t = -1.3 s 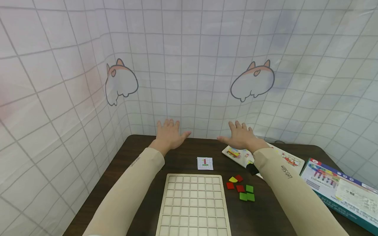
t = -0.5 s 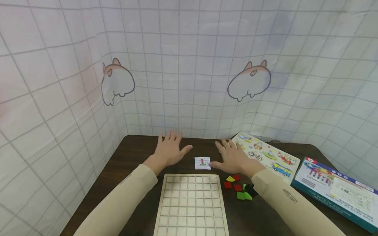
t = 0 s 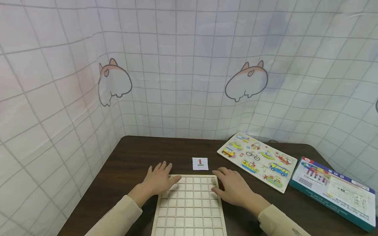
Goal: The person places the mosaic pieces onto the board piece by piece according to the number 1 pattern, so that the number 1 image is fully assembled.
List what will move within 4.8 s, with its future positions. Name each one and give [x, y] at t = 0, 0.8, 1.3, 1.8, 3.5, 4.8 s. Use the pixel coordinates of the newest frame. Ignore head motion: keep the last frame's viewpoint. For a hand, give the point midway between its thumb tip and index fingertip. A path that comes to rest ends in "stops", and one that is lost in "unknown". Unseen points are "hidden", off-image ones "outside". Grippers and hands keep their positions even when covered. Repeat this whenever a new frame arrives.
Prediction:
left hand: [176, 168] [167, 185] [170, 185] [172, 184] unknown
right hand: [211, 176] [228, 175] [227, 177] stops

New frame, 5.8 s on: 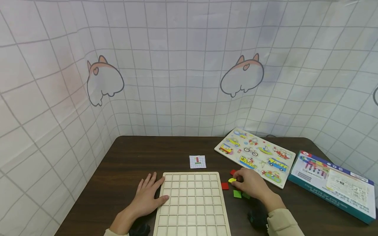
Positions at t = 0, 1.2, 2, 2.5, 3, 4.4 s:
yellow mosaic piece: [232, 180] [212, 180] [203, 180] [192, 183] [185, 184] [184, 184]
right hand: [230, 179] [209, 179] [201, 179] [190, 181] [183, 181] [182, 182]

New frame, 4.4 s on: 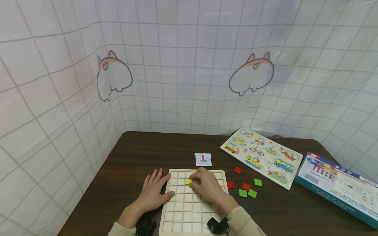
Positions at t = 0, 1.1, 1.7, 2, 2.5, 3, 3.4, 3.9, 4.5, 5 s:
red square mosaic piece: [238, 170] hidden [237, 170] [237, 170] [238, 170] [238, 170] [237, 170] [228, 166] [210, 175] [203, 179]
right hand: [188, 179] [219, 164] [235, 167] [236, 168] [236, 170] [236, 170] [236, 169] [227, 166] [210, 173] [203, 178]

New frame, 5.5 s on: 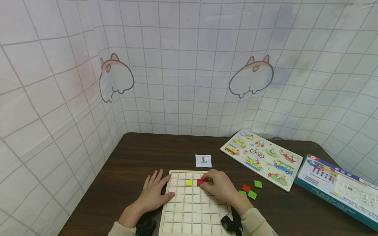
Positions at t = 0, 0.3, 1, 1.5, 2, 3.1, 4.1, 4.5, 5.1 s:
red square mosaic piece: [231, 186] [231, 186] [231, 186] [231, 186] [231, 186] [231, 186] [231, 185] [232, 185] [223, 184]
right hand: [200, 180] [198, 181] [197, 180] [197, 180] [199, 177] [227, 182] [230, 183] [230, 183] [221, 182]

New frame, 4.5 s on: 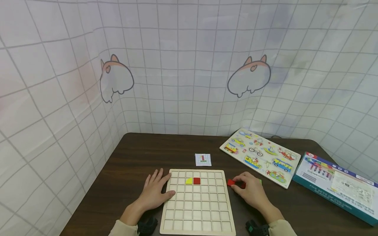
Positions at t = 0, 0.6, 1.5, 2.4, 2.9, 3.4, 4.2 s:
red square mosaic piece: [231, 183] [222, 182] [207, 192] [198, 189] stops
right hand: [230, 181] [221, 180] [207, 190] [198, 187] [198, 186] [197, 185] [202, 182]

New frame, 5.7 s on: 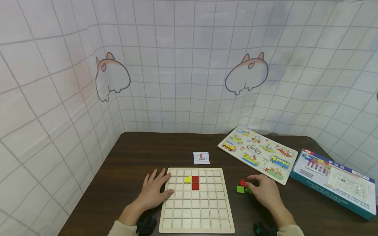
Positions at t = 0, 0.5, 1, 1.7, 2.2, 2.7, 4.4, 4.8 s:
red square mosaic piece: [243, 183] [243, 183] [244, 183] [244, 182] [239, 176] [220, 182] [199, 194] [198, 193]
right hand: [243, 179] [242, 180] [242, 181] [242, 180] [237, 175] [218, 181] [198, 190] [198, 190]

